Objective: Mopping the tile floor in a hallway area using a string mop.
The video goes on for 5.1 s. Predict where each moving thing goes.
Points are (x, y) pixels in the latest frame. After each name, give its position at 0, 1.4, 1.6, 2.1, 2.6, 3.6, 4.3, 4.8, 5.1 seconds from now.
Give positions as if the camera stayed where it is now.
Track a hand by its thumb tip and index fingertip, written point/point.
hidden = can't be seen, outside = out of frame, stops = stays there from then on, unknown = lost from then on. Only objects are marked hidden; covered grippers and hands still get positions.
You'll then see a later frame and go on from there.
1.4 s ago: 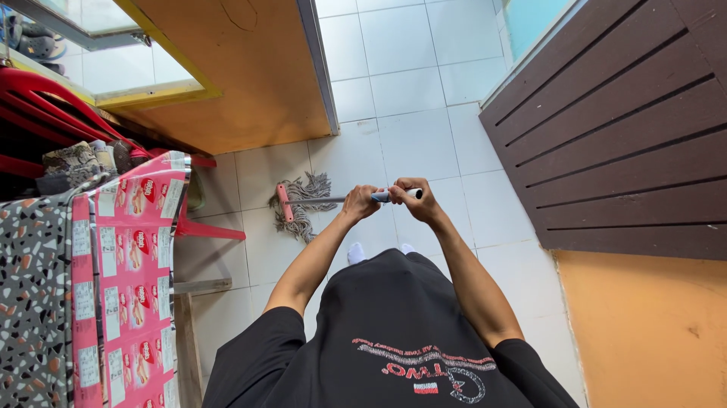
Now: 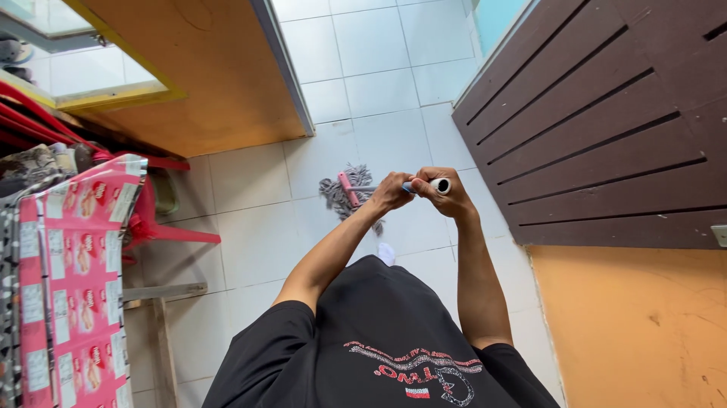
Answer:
string mop with pink head clamp: (351, 189) (386, 191) (403, 192) (352, 194) (256, 218) (419, 196) (339, 230) (276, 253) (277, 252)
left hand: (412, 189)/(416, 187) (425, 191)/(425, 187) (438, 192)/(437, 189) (414, 203)/(411, 197) (345, 217)/(344, 218) (459, 200)/(456, 195) (401, 219)/(406, 214) (354, 241)/(357, 234) (357, 242)/(356, 244)
right hand: (412, 180)/(423, 193) (398, 187)/(406, 194) (406, 190)/(417, 195) (401, 202)/(416, 212) (348, 215)/(355, 229) (444, 194)/(455, 204) (401, 214)/(414, 225) (351, 239)/(361, 250) (353, 245)/(366, 257)

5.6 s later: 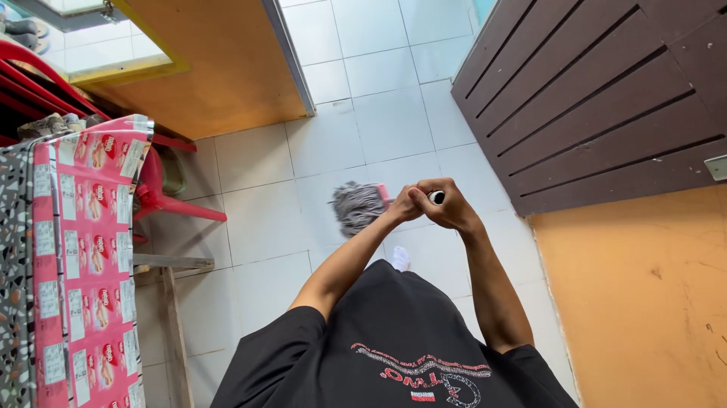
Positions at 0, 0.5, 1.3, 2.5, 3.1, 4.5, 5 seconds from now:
string mop with pink head clamp: (381, 201) (385, 189) (284, 218) (347, 209) (263, 238) (397, 207) (317, 235)
left hand: (432, 198)/(429, 195) (430, 193)/(422, 197) (369, 206)/(365, 209) (406, 208)/(405, 206) (347, 228)/(349, 228) (448, 207)/(442, 206) (394, 227)/(396, 223)
right hand: (412, 191)/(424, 201) (410, 193)/(422, 202) (374, 196)/(382, 210) (397, 202)/(415, 212) (354, 219)/(362, 232) (450, 200)/(460, 212) (410, 210)/(415, 223)

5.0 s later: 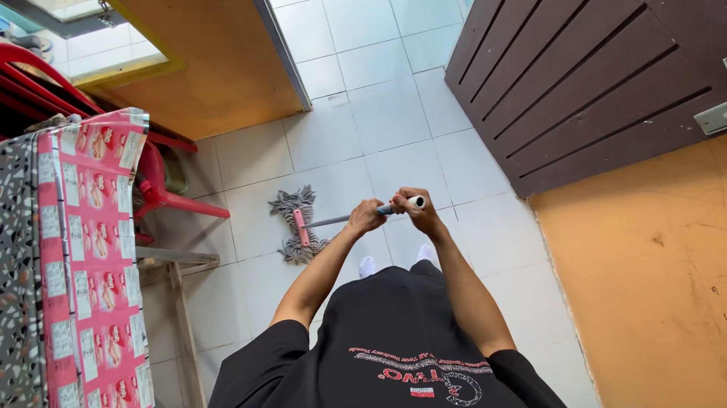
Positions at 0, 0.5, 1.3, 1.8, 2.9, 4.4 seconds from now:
string mop with pink head clamp: (304, 227) (339, 225) (466, 184) (386, 208) (462, 215) (349, 240)
left hand: (383, 215)/(385, 211) (408, 209)/(412, 206) (497, 194)/(491, 194) (451, 206)/(450, 203) (511, 214)/(508, 211) (424, 230)/(424, 229)
right hand: (394, 195)/(399, 208) (419, 198)/(430, 210) (488, 186)/(496, 193) (457, 203)/(466, 212) (534, 208)/(548, 217) (447, 225)/(456, 237)

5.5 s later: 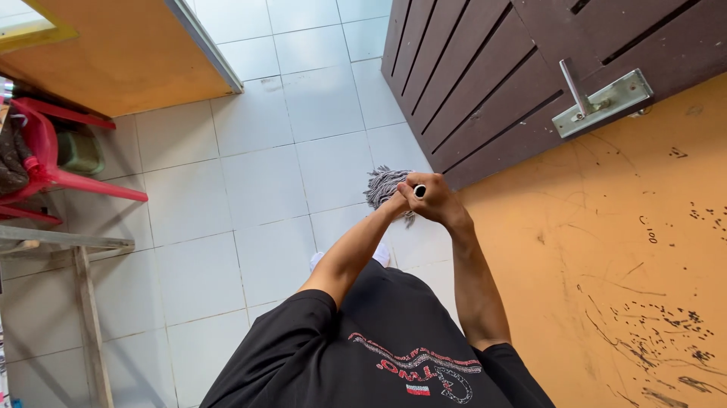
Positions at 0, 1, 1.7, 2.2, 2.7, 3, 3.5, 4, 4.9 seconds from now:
string mop with pink head clamp: (396, 186) (266, 202) (330, 215) (409, 209) (369, 221) (308, 230) (249, 238) (308, 236) (368, 210)
left hand: (434, 194)/(433, 184) (354, 202)/(357, 201) (400, 214)/(404, 212) (446, 218)/(442, 214) (429, 223)/(422, 221) (389, 228)/(389, 226) (342, 228)/(344, 224) (385, 228)/(386, 227) (420, 221)/(411, 218)
right hand: (401, 184)/(412, 192) (358, 189)/(366, 204) (403, 206)/(411, 218) (422, 215)/(423, 218) (418, 223)/(429, 231) (386, 224)/(394, 234) (347, 221)/(356, 234) (389, 225)/(397, 238) (395, 221)/(409, 231)

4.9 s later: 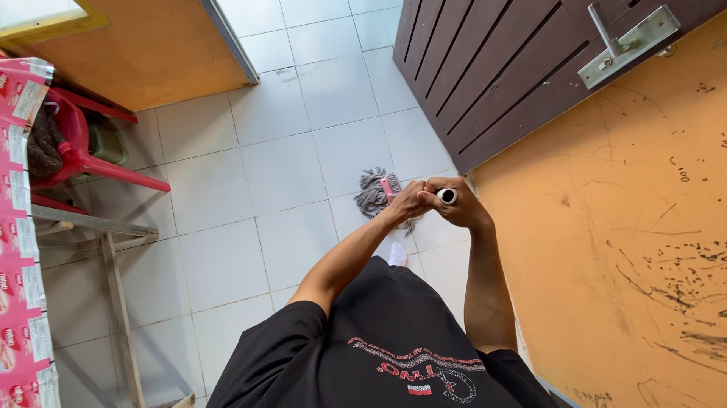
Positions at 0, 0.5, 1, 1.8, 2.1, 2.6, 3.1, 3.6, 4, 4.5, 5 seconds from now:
string mop with pink head clamp: (387, 189) (296, 215) (265, 230) (427, 211) (399, 215) (307, 244) (284, 266) (398, 243) (439, 230) (387, 249) (310, 268)
left hand: (439, 199)/(429, 197) (379, 208)/(381, 207) (360, 215)/(358, 215) (461, 218)/(457, 214) (451, 220)/(439, 218) (385, 233)/(389, 230) (367, 244)/(367, 242) (456, 238)/(456, 234) (478, 233)/(476, 229) (449, 238)/(448, 237) (391, 251)/(392, 245)
right hand: (419, 195)/(433, 204) (385, 195)/(392, 208) (369, 204)/(379, 218) (441, 219)/(442, 220) (438, 220)/(450, 230) (382, 233)/(392, 242) (374, 239)/(384, 251) (460, 239)/(475, 249) (469, 241)/(478, 246) (454, 246)/(463, 252) (408, 245)/(416, 258)

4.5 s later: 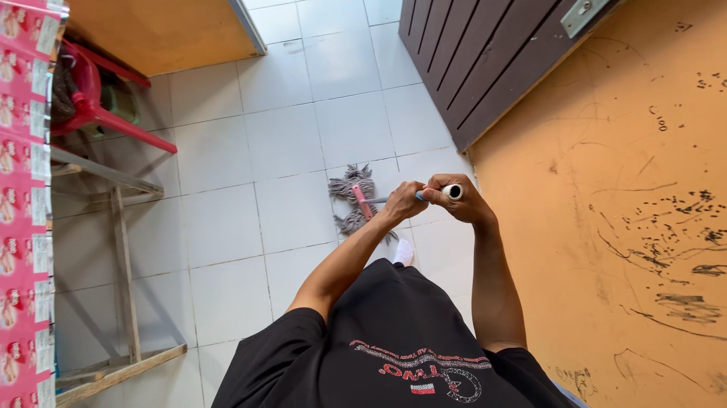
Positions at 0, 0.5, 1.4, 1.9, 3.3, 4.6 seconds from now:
string mop with pink head clamp: (363, 202) (289, 219) (430, 200) (418, 194) (298, 221) (272, 219)
left hand: (428, 196)/(428, 196) (374, 212)/(375, 206) (468, 209)/(467, 207) (458, 209)/(455, 207) (377, 217)/(377, 218) (342, 217)/(349, 218)
right hand: (423, 193)/(434, 201) (383, 196)/(390, 210) (449, 202)/(455, 208) (433, 201)/(439, 210) (376, 207)/(384, 220) (325, 209)/(334, 220)

